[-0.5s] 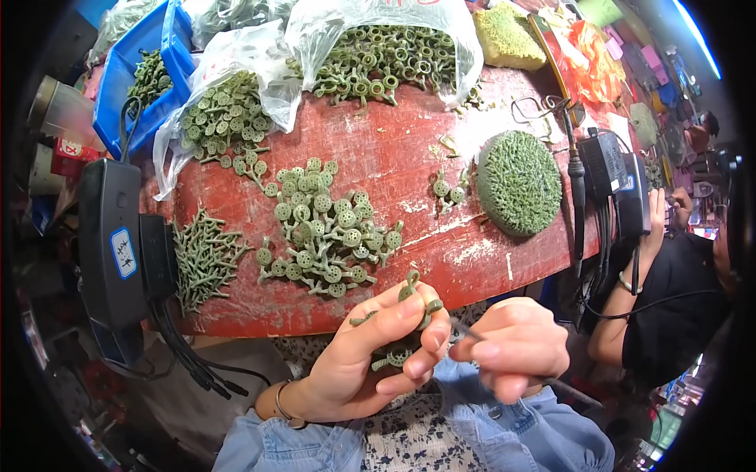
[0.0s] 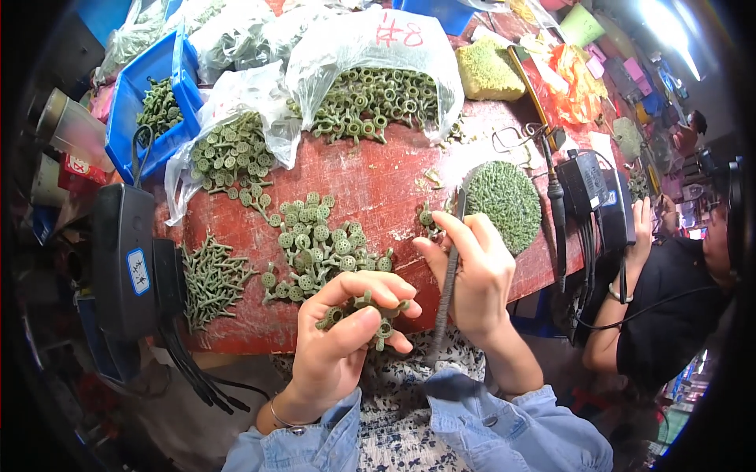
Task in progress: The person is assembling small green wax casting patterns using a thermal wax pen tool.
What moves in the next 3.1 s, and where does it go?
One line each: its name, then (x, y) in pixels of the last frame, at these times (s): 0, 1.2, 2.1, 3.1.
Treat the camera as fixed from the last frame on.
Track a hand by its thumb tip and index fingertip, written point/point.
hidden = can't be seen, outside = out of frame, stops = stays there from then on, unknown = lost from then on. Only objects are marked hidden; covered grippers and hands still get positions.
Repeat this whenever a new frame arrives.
flat metal file blade: (449, 277) (490, 330) (507, 370) (513, 374)
bunch of green wax patterns: (364, 316) (376, 330) (369, 345) (380, 351)
small cluster of green wax patterns: (429, 221) (427, 309) hidden hidden
left hand: (372, 312)/(389, 301) (427, 323)/(418, 287) (398, 318)/(403, 297) (404, 328)/(424, 315)
right hand: (426, 243)/(442, 217) (433, 311)/(439, 295) (440, 361)/(443, 329) (451, 392)/(458, 348)

